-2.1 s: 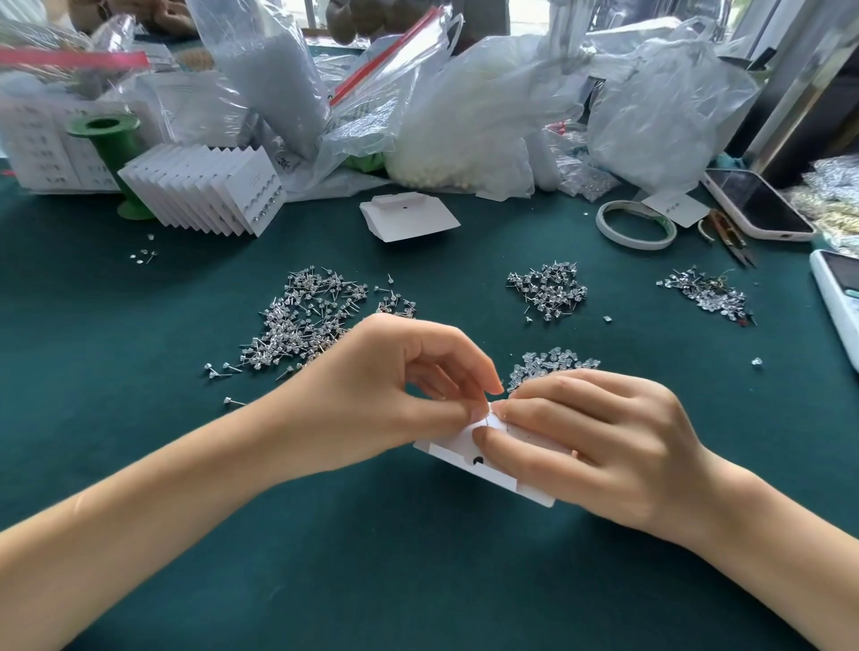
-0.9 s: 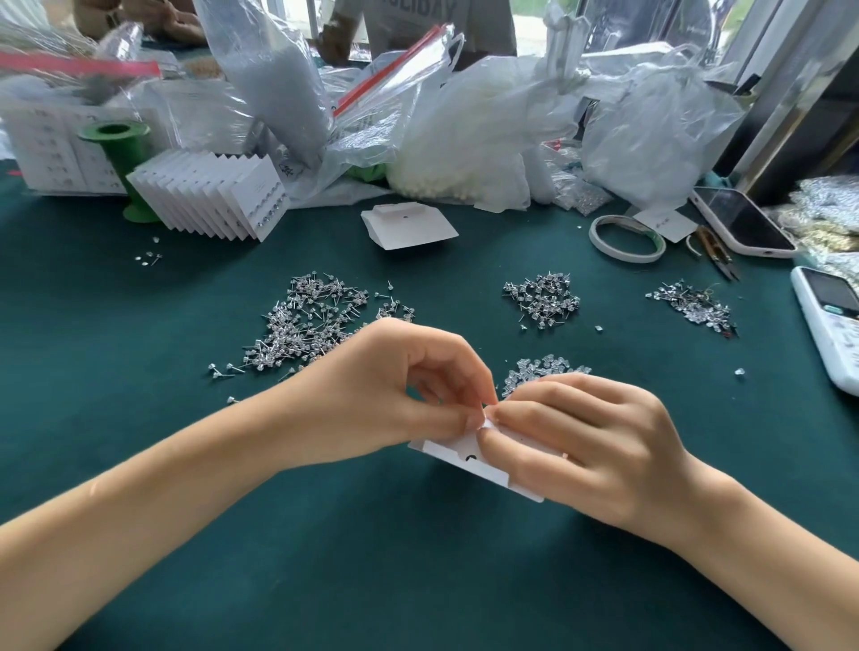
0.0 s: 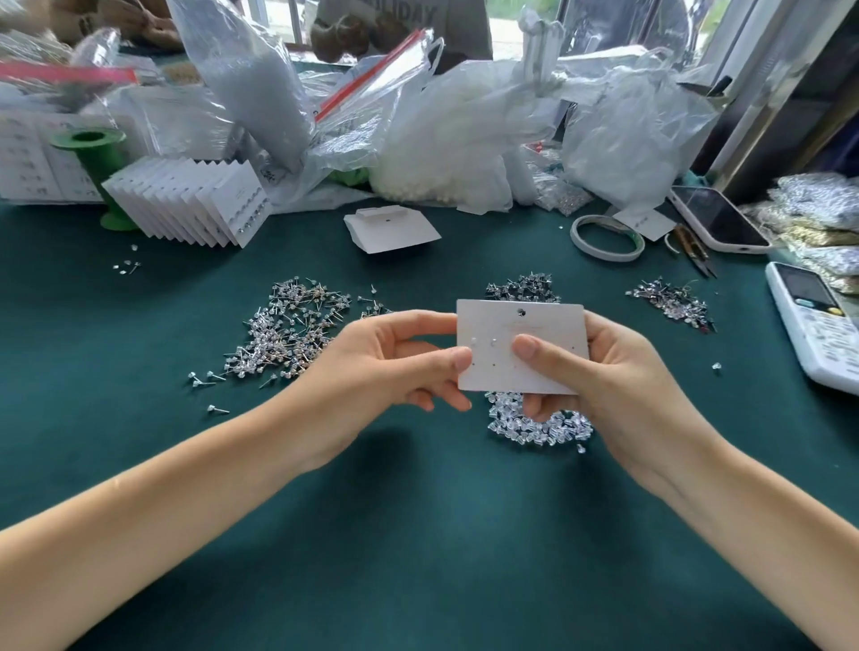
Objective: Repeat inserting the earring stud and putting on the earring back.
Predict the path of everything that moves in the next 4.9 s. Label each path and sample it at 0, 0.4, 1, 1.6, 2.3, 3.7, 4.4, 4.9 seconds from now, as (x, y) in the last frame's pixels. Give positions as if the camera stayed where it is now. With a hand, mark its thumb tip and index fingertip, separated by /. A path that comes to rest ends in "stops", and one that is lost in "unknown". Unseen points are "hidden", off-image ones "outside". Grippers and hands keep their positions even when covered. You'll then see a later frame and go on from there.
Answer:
white earring display card: (522, 346) (516, 351) (551, 305) (536, 318) (548, 313) (548, 311) (454, 443) (460, 447)
left hand: (475, 364)/(484, 339) (463, 366)/(479, 345) (472, 394)/(484, 389) (485, 411)/(490, 408) (442, 408)/(484, 405) (465, 390)/(465, 388) (463, 364)/(464, 344) (476, 419)/(480, 402)
right hand: (524, 345)/(508, 330) (530, 336)/(496, 344) (569, 310)/(544, 289) (554, 322)/(533, 303) (565, 314)/(543, 296) (563, 315)/(548, 293) (499, 415)/(476, 428) (493, 413)/(477, 428)

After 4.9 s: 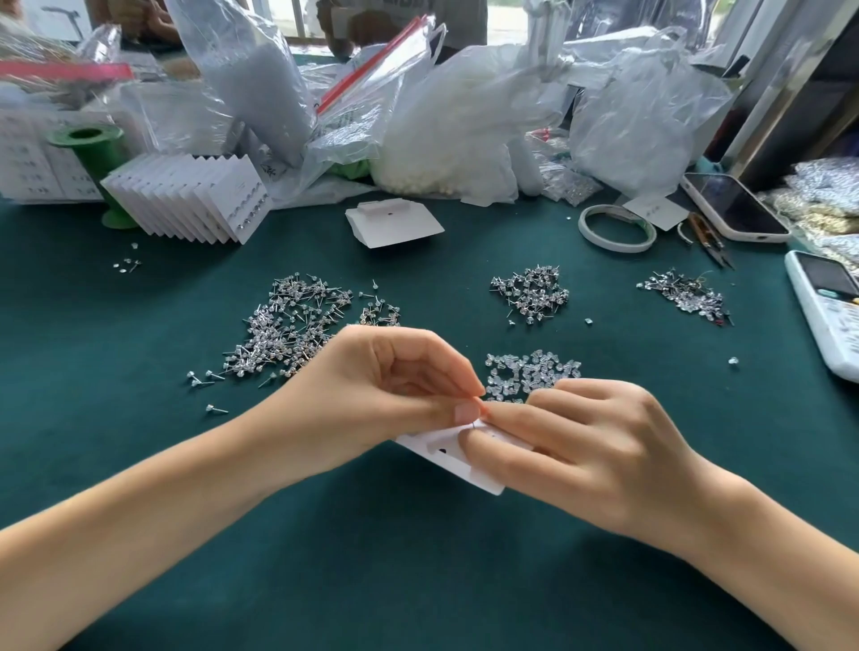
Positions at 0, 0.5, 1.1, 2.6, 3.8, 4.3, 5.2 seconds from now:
white earring display card: (463, 448) (466, 447) (464, 446) (486, 362) (305, 299) (307, 303) (330, 339)
left hand: (479, 420)/(483, 402) (477, 426)/(475, 410) (463, 413)/(480, 385) (480, 361)/(479, 281) (324, 333)/(302, 245) (329, 336)/(307, 250) (350, 375)/(343, 272)
right hand: (497, 413)/(482, 428) (500, 409)/(476, 423) (496, 414)/(470, 417) (492, 372)/(505, 363) (364, 351)/(359, 350) (324, 389)/(331, 388) (383, 332)/(367, 329)

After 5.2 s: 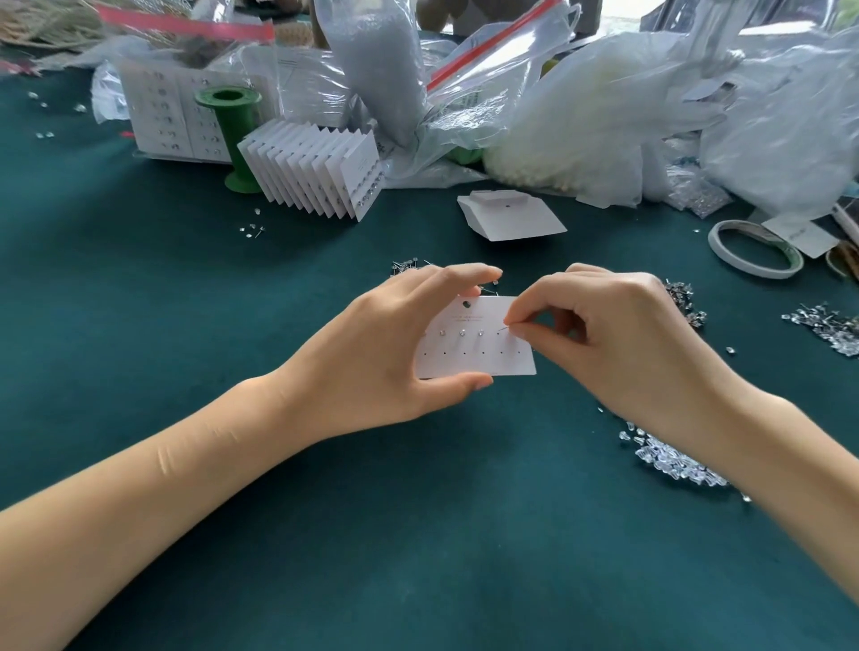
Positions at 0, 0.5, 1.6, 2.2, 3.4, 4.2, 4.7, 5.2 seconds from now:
white earring display card: (474, 337) (478, 346) (448, 307) (474, 334) (472, 326) (484, 338) (540, 294) (708, 326)
left hand: (493, 377)/(496, 268) (498, 387)/(500, 279) (472, 347)/(461, 244) (491, 376)/(493, 272) (491, 368)/(490, 264) (502, 384)/(506, 268) (499, 354)/(480, 212) (589, 386)/(599, 384)
right hand: (522, 335)/(509, 330) (516, 342)/(508, 345) (516, 339)/(521, 339) (520, 303)/(521, 307) (520, 319)/(516, 318) (516, 324)/(525, 347) (572, 301)/(583, 298) (742, 341)/(753, 351)

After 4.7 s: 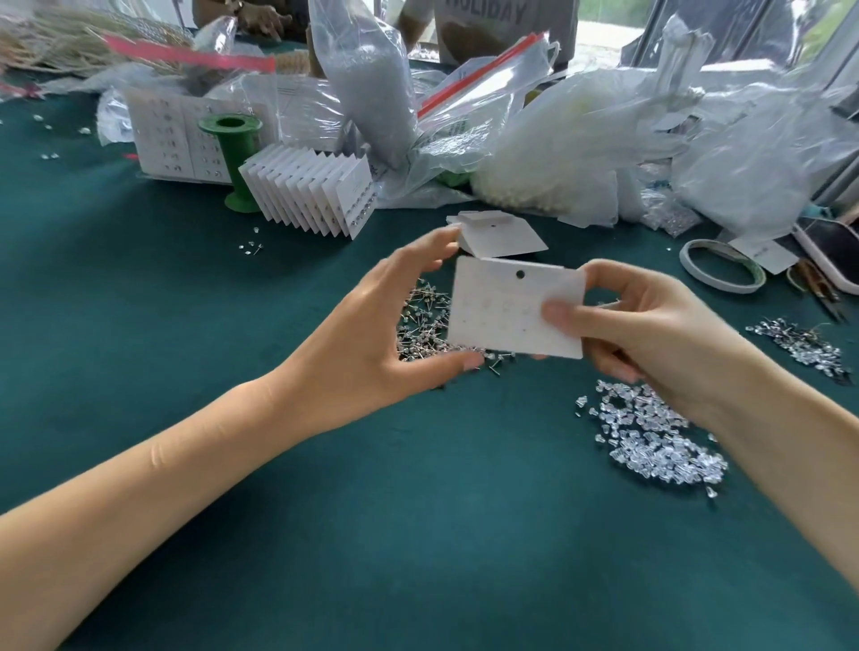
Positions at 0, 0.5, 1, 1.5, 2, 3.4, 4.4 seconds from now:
white earring display card: (517, 307) (669, 335) (685, 336) (669, 365) (564, 457) (571, 463) (584, 465)
left hand: (481, 362)/(463, 233) (565, 392)/(575, 391) (593, 398)/(574, 394) (554, 371)/(561, 370) (616, 398)/(627, 391) (612, 444)/(624, 432) (597, 439)/(617, 416)
right hand: (545, 313)/(556, 310) (698, 349)/(708, 358) (719, 349)/(728, 353) (698, 379)/(717, 380) (620, 451)/(612, 452) (610, 441)/(611, 448) (616, 437)/(615, 444)

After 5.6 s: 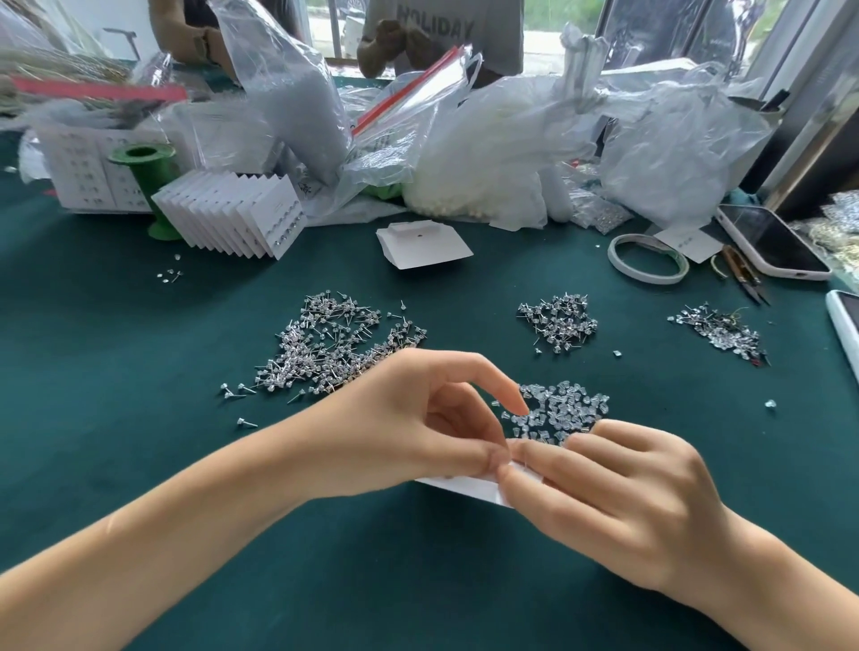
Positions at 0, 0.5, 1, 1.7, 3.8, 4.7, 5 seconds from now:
white earring display card: (476, 483) (527, 381) (517, 386) (580, 318) (438, 489) stops
left hand: (512, 459)/(529, 421) (489, 373)/(505, 371) (483, 374)/(499, 368) (505, 405)/(505, 404) (503, 467)/(527, 443) (498, 463)/(527, 432) (489, 474)/(520, 447)
right hand: (512, 455)/(506, 453) (572, 395)/(562, 363) (585, 389)/(553, 367) (642, 338)/(641, 318) (509, 475)/(488, 485) (515, 460)/(489, 471) (513, 464)/(486, 476)

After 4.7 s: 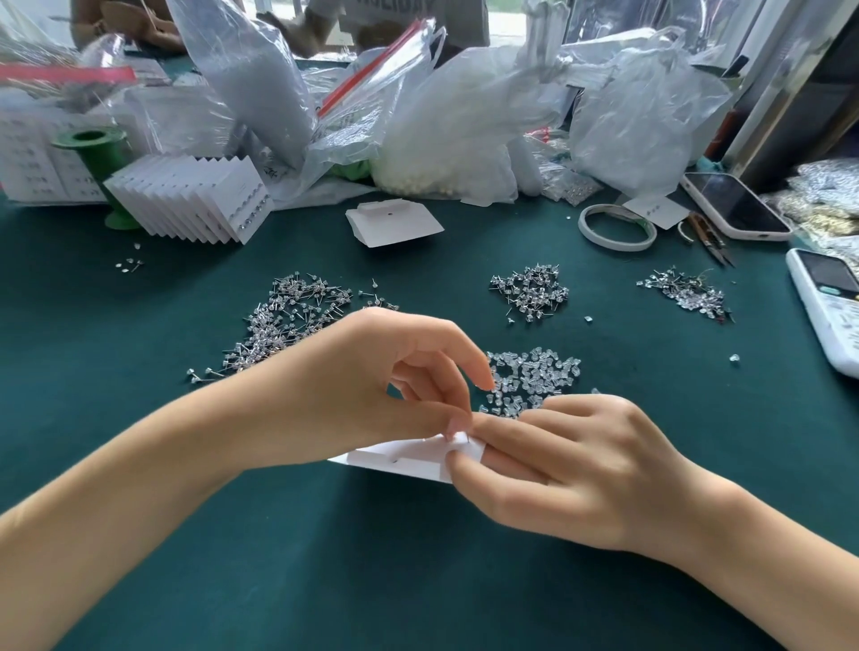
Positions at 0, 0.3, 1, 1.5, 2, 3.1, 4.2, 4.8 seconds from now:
white earring display card: (409, 456) (412, 461) (424, 442) (476, 334) (450, 318) (455, 327) (458, 336) (461, 334)
left hand: (468, 426)/(495, 393) (461, 438)/(489, 408) (478, 425)/(492, 388) (473, 387)/(475, 281) (459, 359)/(434, 276) (475, 371)/(439, 260) (456, 359)/(445, 269) (473, 365)/(444, 261)
right hand: (488, 424)/(459, 434) (485, 428)/(457, 440) (483, 413)/(465, 421) (530, 332)/(524, 314) (536, 315)/(536, 318) (446, 344)/(438, 329) (424, 368)/(426, 366) (455, 363)/(455, 355)

